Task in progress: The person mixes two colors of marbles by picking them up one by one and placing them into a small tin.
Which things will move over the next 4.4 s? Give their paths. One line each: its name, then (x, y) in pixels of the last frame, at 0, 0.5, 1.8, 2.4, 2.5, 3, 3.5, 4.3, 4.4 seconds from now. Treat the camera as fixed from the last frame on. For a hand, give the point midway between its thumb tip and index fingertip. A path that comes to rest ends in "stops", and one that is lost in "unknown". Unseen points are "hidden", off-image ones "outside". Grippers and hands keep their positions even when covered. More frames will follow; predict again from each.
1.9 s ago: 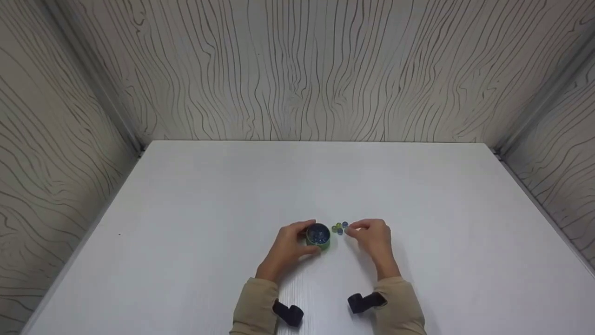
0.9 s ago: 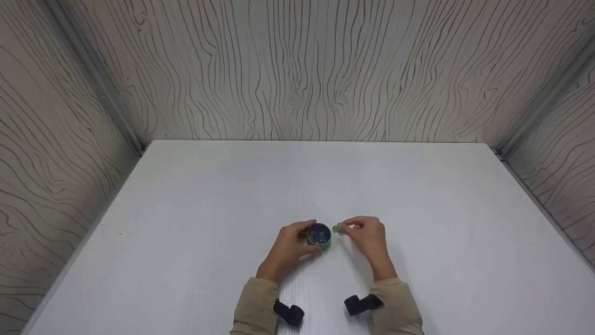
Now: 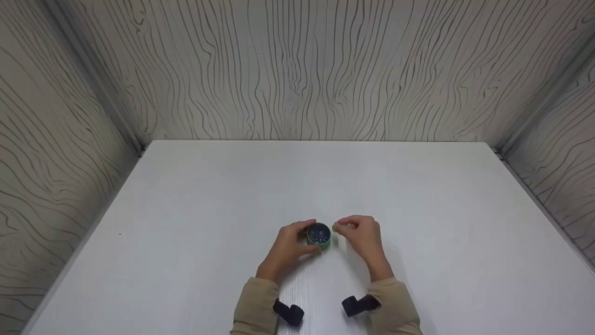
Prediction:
blue glass marble: (335, 226) (330, 226) (323, 228) (320, 232) (320, 232) hidden hidden hidden hidden
right hand: (342, 232) (337, 234) (331, 236) (328, 239) (327, 239) (331, 236) (340, 231) (352, 229) (354, 229)

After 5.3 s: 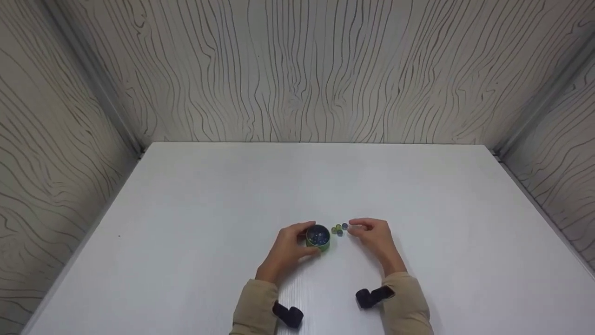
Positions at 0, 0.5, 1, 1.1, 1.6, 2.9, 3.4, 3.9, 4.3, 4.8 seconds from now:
right hand: (356, 234) (354, 233) (353, 234) (352, 235) (353, 235) (353, 235) (351, 235) (347, 237) (342, 236) (339, 237)

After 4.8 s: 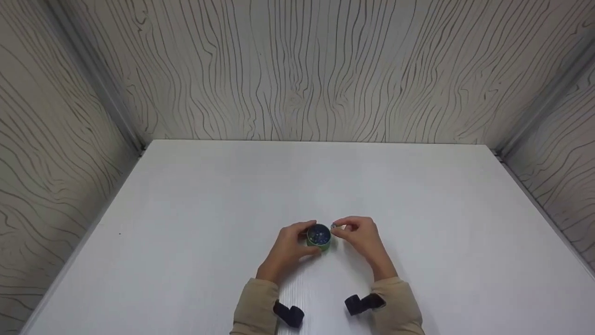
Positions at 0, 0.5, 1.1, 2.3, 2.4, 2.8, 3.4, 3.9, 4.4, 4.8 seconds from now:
right hand: (340, 236) (335, 238) (333, 239) (332, 239) (333, 238) (337, 236) (344, 233) (349, 233) (353, 237) (352, 241)

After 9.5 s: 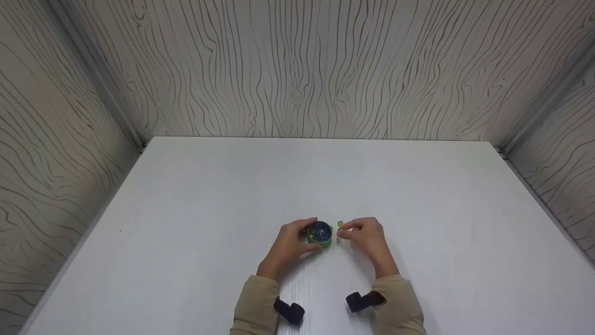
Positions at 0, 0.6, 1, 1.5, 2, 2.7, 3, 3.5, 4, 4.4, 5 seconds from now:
blue glass marble: (339, 231) (339, 229) (337, 228) (336, 228) (332, 229) (328, 231) (327, 231) hidden hidden hidden hidden
right hand: (347, 239) (347, 237) (344, 236) (342, 236) (340, 238) (336, 239) (335, 239) (338, 236) stops

